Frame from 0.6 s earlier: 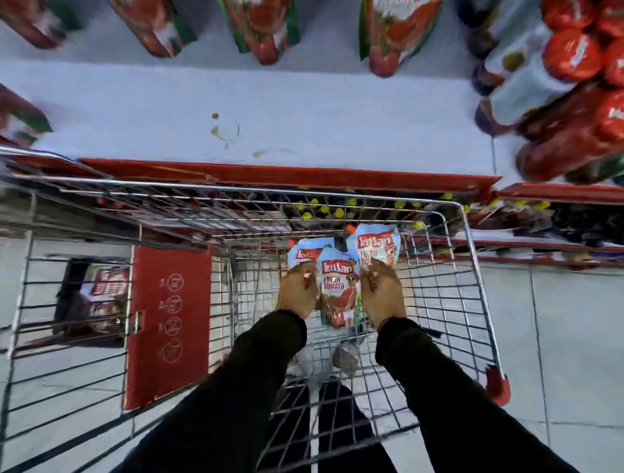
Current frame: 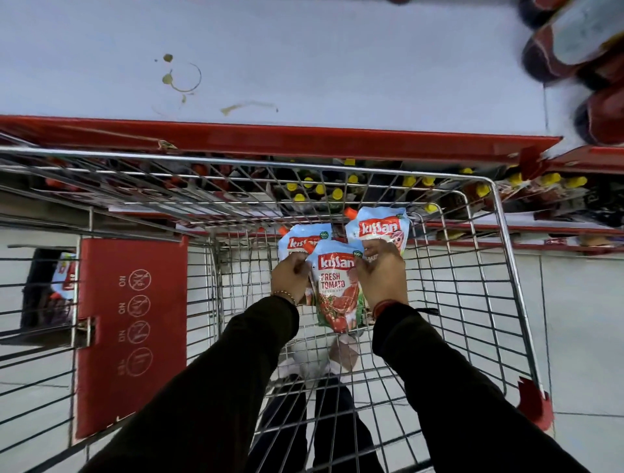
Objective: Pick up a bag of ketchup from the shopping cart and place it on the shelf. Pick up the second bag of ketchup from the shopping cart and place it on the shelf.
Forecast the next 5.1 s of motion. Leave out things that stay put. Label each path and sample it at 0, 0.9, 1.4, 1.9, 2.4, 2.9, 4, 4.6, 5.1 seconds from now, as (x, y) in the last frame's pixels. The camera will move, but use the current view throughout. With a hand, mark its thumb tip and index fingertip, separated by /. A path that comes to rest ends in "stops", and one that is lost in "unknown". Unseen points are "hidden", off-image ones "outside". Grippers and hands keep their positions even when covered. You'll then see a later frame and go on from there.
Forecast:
Kissan tomato ketchup pouch: (337, 286) (312, 273) (138, 126) (50, 35) (50, 43) (20, 42) stops
Kissan tomato ketchup pouch: (303, 248) (303, 248) (303, 248) (303, 248) (303, 248) (303, 248) (304, 266) (294, 270) (266, 205)
left hand: (308, 262)/(306, 261) (256, 256)/(265, 249) outside outside outside (103, 202)/(99, 177) (280, 264)/(280, 265) (255, 277)/(260, 277) (182, 219)/(192, 208)
right hand: (361, 258)/(364, 248) (347, 271)/(367, 308) outside outside outside (215, 200)/(212, 185) (327, 265)/(328, 266) (329, 270)/(328, 262) (328, 214)/(321, 198)

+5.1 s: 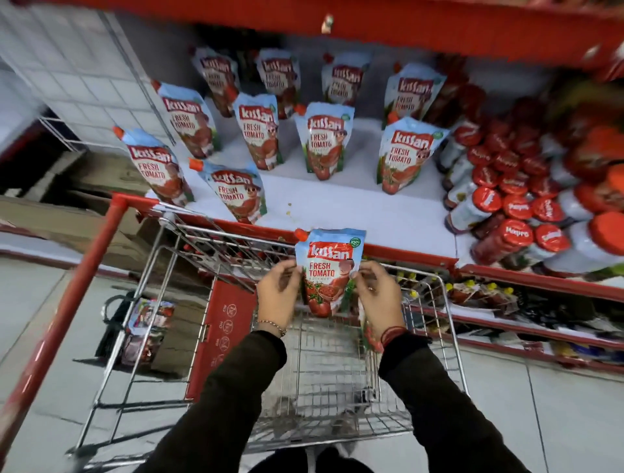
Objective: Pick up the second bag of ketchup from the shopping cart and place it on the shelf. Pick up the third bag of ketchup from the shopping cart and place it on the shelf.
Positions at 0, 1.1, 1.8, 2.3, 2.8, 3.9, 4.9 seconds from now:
Kissan tomato ketchup pouch: (329, 271) (321, 205) stops
Kissan tomato ketchup pouch: (371, 330) (371, 330) (371, 330) (379, 318) (377, 320) (430, 220) (415, 219)
left hand: (298, 271)/(298, 268) (292, 207)/(293, 200) (336, 294)/(334, 285) (358, 311)/(358, 318) (359, 311)/(357, 314) (393, 207)/(394, 205) (386, 209)/(387, 203)
right hand: (355, 276)/(353, 270) (347, 213)/(348, 206) (385, 299)/(387, 296) (395, 311)/(396, 308) (394, 313)/(396, 313) (451, 213)/(462, 211) (435, 218)/(443, 214)

